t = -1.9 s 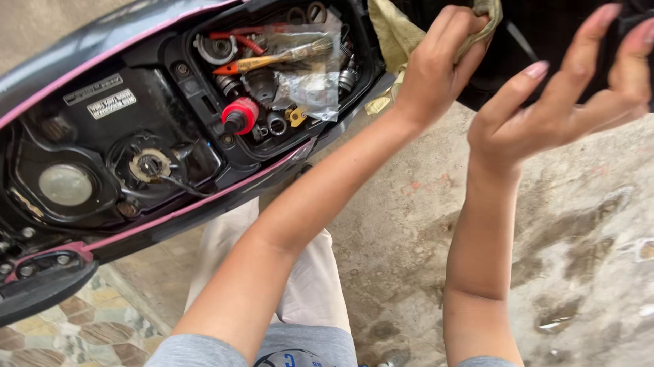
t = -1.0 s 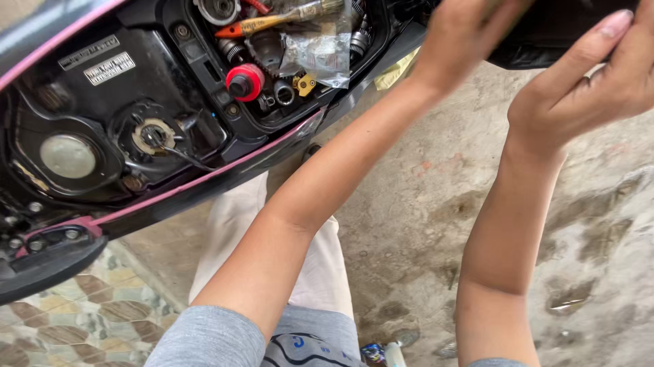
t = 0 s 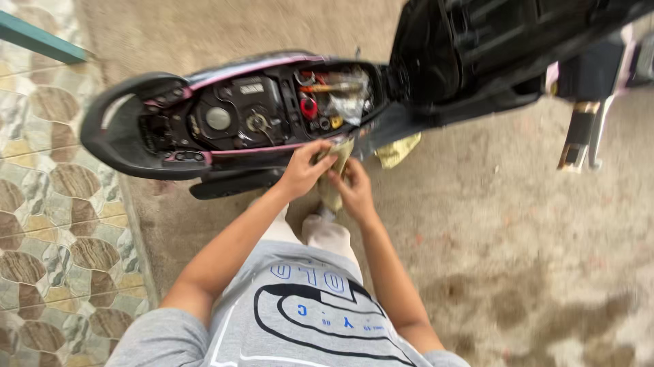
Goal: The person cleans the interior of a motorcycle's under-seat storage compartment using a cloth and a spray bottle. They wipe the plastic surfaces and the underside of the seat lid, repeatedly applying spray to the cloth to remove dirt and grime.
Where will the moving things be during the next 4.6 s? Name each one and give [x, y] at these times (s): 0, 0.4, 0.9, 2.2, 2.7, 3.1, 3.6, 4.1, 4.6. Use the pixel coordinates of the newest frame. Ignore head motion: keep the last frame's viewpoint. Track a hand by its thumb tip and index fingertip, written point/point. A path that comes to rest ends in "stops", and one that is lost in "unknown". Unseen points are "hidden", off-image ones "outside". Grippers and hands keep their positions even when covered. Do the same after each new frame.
yellow-green cloth: [335, 171] [286, 169] [191, 213] [123, 182] outside outside outside outside outside
red spray bottle with black nozzle: [309, 106] [309, 106] [309, 106] [188, 147] [48, 180] [66, 151] [3, 59] outside [83, 23]
left hand: [333, 157]/[335, 151] [274, 170]/[275, 160] [177, 216]/[175, 203] [102, 175]/[108, 170] outside outside outside outside outside
right hand: [330, 173]/[334, 156] [293, 177]/[294, 163] [200, 214]/[200, 199] [150, 160]/[149, 143] outside outside outside outside outside

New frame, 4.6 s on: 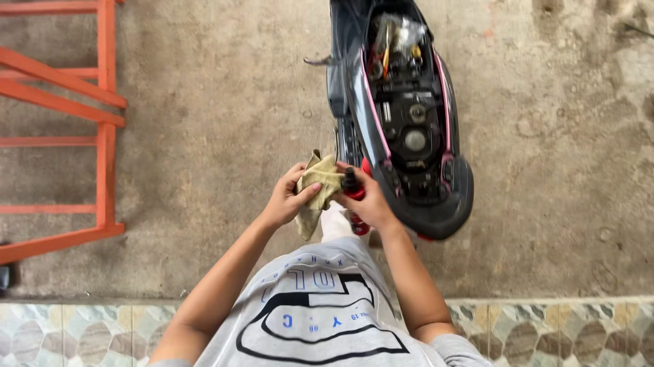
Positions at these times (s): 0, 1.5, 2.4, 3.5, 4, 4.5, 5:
yellow-green cloth: [318, 186] outside outside [407, 4] outside outside outside
red spray bottle with black nozzle: [355, 196] outside outside [423, 57] [415, 47] [415, 37] [415, 37]
left hand: [318, 188]/[321, 183] outside outside outside outside outside outside
right hand: [334, 198]/[340, 172] outside outside [430, 45]/[435, 48] [414, 40]/[423, 41] outside outside

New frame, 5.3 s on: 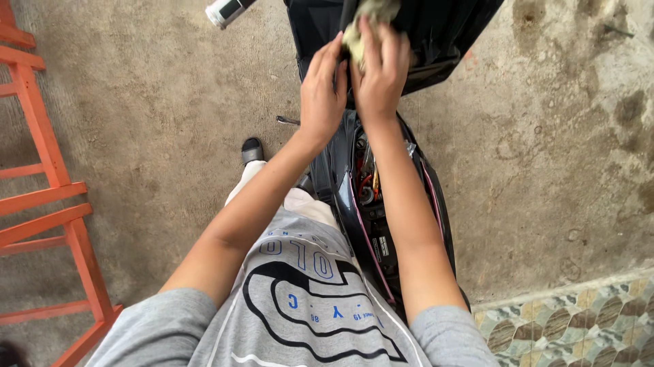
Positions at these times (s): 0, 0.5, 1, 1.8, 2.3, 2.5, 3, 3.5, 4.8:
yellow-green cloth: [368, 22] [373, 23] [399, 30] [400, 40] [364, 57] [361, 67] [358, 80] [356, 75] [365, 54]
left hand: [344, 61]/[341, 29] [341, 75]/[345, 44] [347, 84]/[347, 39] [350, 89]/[346, 37] [339, 90]/[348, 39] [345, 96]/[345, 46] [353, 100]/[350, 52] [356, 105]/[355, 64] [339, 127]/[344, 115]
right hand: [352, 48]/[363, 21] [368, 40]/[380, 14] [389, 51]/[409, 27] [376, 75]/[400, 39] [350, 89]/[356, 58] [346, 102]/[352, 75] [345, 96]/[353, 76] [335, 102]/[348, 77] [350, 73]/[352, 64]

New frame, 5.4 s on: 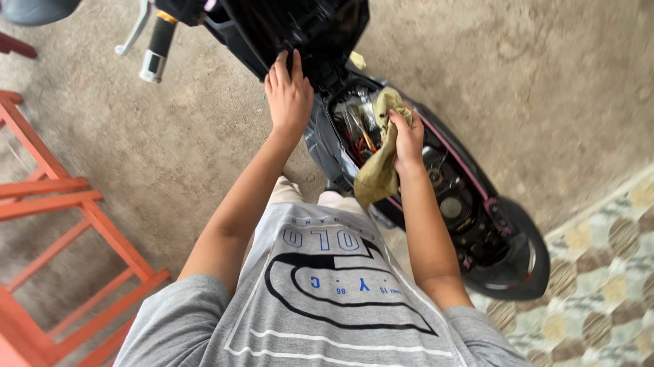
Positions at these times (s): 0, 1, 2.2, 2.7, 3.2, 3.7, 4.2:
yellow-green cloth: [383, 145] [366, 121] [319, 84] [325, 86] [335, 75] [324, 84] [366, 75]
left hand: [305, 78]/[291, 49] [314, 64]/[309, 63] [304, 42]/[301, 42] stops
right hand: [393, 112]/[393, 104] [391, 96]/[383, 91] [309, 96]/[311, 89] [318, 92]/[324, 86] [327, 86]/[329, 85] [323, 89]/[329, 83] [391, 52]/[390, 47]

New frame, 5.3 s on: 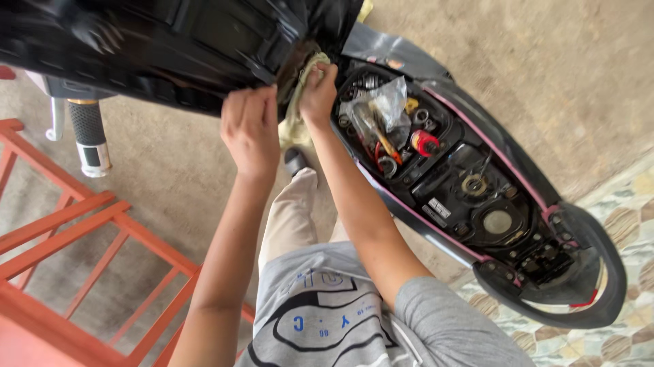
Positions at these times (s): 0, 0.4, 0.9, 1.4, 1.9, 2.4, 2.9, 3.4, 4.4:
yellow-green cloth: [301, 92] [317, 63] [318, 65] [364, 181] [396, 199] [397, 192] [394, 194] [392, 192] [453, 215]
black plastic compartment lid with sticker: [305, 43] [305, 43] [305, 43] [305, 43] [305, 43] [305, 43] [305, 43] [305, 51] [377, 104]
left hand: [270, 87]/[266, 92] [267, 87]/[264, 89] [267, 92]/[264, 95] [270, 117]/[264, 107] [276, 134]/[269, 130] [271, 133]/[254, 116] [270, 130]/[254, 112] [272, 120]/[267, 118] [386, 186]/[379, 186]
right hand: [315, 65]/[318, 67] [333, 37]/[336, 33] [331, 43]/[335, 42] [369, 146]/[370, 143] [412, 156]/[407, 154] [418, 154]/[413, 153] [414, 154]/[409, 153] [411, 150]/[406, 150] [477, 185]/[474, 194]

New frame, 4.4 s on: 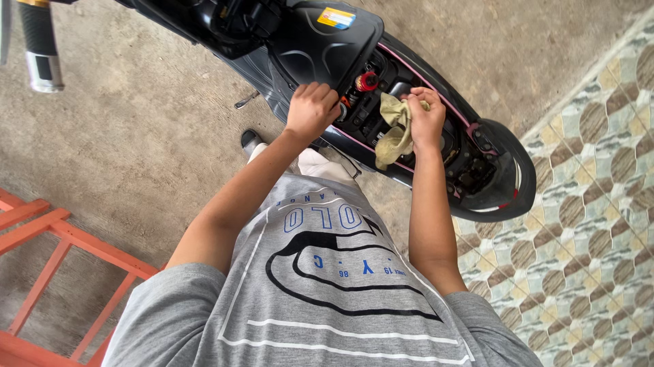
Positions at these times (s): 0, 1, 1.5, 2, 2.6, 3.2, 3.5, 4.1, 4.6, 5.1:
yellow-green cloth: [395, 127] [393, 110] [394, 128] [400, 125] [427, 141] [354, 122] [357, 123] [336, 135] [336, 136] [360, 145]
red spray bottle with black nozzle: [366, 82] [366, 82] [372, 98] [375, 87] [418, 95] [336, 84] [323, 109] [311, 112] [289, 98] [316, 126]
black plastic compartment lid with sticker: [322, 49] [304, 25] [335, 61] [327, 59] [333, 61] [331, 55] stops
left hand: [336, 103]/[330, 102] [313, 62]/[305, 51] [340, 76]/[339, 65] [350, 101]/[351, 90] [390, 114]/[398, 78] [356, 93]/[358, 65] [353, 116]/[357, 107] [332, 133]/[339, 122] [310, 117]/[310, 106] [350, 138]/[343, 135]
right hand: [411, 95]/[410, 105] [415, 69]/[419, 68] [368, 101]/[386, 73] [375, 79]/[380, 79] [433, 93]/[440, 91] [394, 101]/[383, 99] [348, 118]/[384, 108] [342, 136]/[350, 131] [350, 139]/[360, 133] [396, 154]/[390, 149]

